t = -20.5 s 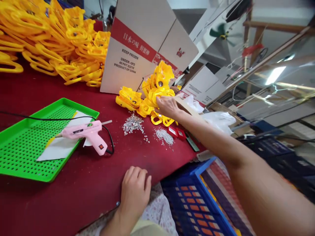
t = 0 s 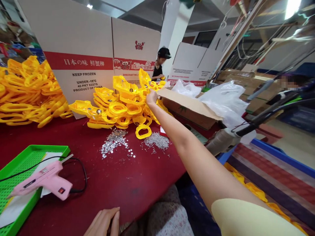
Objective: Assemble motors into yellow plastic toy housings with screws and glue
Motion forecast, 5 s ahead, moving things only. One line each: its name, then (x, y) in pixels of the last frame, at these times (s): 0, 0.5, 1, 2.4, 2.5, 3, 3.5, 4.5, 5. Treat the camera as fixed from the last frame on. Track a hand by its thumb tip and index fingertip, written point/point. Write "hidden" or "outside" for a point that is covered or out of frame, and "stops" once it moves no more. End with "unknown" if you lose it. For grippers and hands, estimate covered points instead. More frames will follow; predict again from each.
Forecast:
small bunch of yellow housings: (147, 84) (142, 83) (141, 97) hidden hidden hidden hidden hidden hidden
yellow toy housing with loop handle: hidden hidden hidden hidden hidden (136, 192) (136, 196) (132, 205) (133, 202)
small round black motor with wires: hidden hidden hidden hidden hidden (136, 197) (136, 205) (134, 208) (153, 231)
right hand: (147, 93)/(145, 88) (149, 91)/(147, 89) (145, 98)/(145, 96) (167, 164)/(161, 164) (167, 164)/(162, 165) (171, 164)/(169, 161) (159, 174)/(156, 173) (135, 201)/(133, 202) (155, 225)/(159, 229)

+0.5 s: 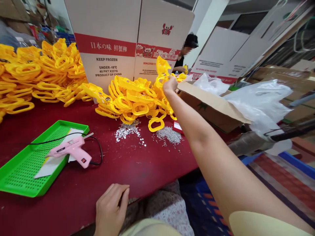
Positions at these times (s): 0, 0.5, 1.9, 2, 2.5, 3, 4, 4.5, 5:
small bunch of yellow housings: (163, 72) (159, 87) hidden hidden hidden hidden hidden hidden hidden
yellow toy housing with loop handle: hidden hidden hidden hidden (145, 174) (144, 178) (141, 184) stops
small round black motor with wires: hidden hidden hidden hidden (145, 179) (144, 185) (143, 186) (161, 206) (164, 205)
left hand: (126, 190)/(130, 190) (128, 189)/(129, 189) (152, 128)/(140, 116) (151, 127)/(140, 115) (136, 196)/(132, 167) (136, 183)/(140, 173) (123, 187)/(126, 180) (125, 207)/(126, 197) (145, 203)/(151, 198)
right hand: (169, 81)/(167, 79) (163, 89)/(163, 86) (178, 156)/(172, 155) (178, 157)/(172, 156) (182, 157)/(180, 154) (169, 164)/(165, 162) (143, 182)/(142, 182) (162, 204)/(166, 207) (164, 208)/(170, 214)

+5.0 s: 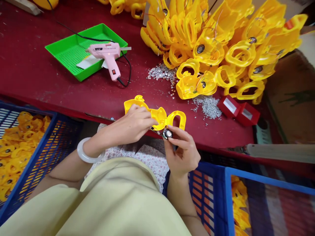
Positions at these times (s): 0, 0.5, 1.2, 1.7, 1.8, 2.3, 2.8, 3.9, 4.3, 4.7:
small round black motor with wires: (167, 134) (162, 130) (155, 126) (158, 122) (159, 122) (159, 120) (155, 119) stops
left hand: (149, 125)/(155, 128) (149, 118)/(146, 113) (155, 131)/(150, 128) (151, 125)/(149, 126) (150, 124)/(149, 126) (147, 127)/(148, 127) (145, 125)/(153, 124) (145, 125)/(150, 126) (146, 125)/(150, 126) (146, 123)/(151, 123)
right hand: (163, 138)/(168, 141) (161, 135)/(164, 135) (159, 136)/(158, 128) (157, 126)/(158, 121) (160, 126)/(160, 122) (160, 123)/(159, 121) (157, 120)/(154, 119) (157, 119)/(155, 122) (155, 123)/(155, 119) (162, 121)/(159, 117)

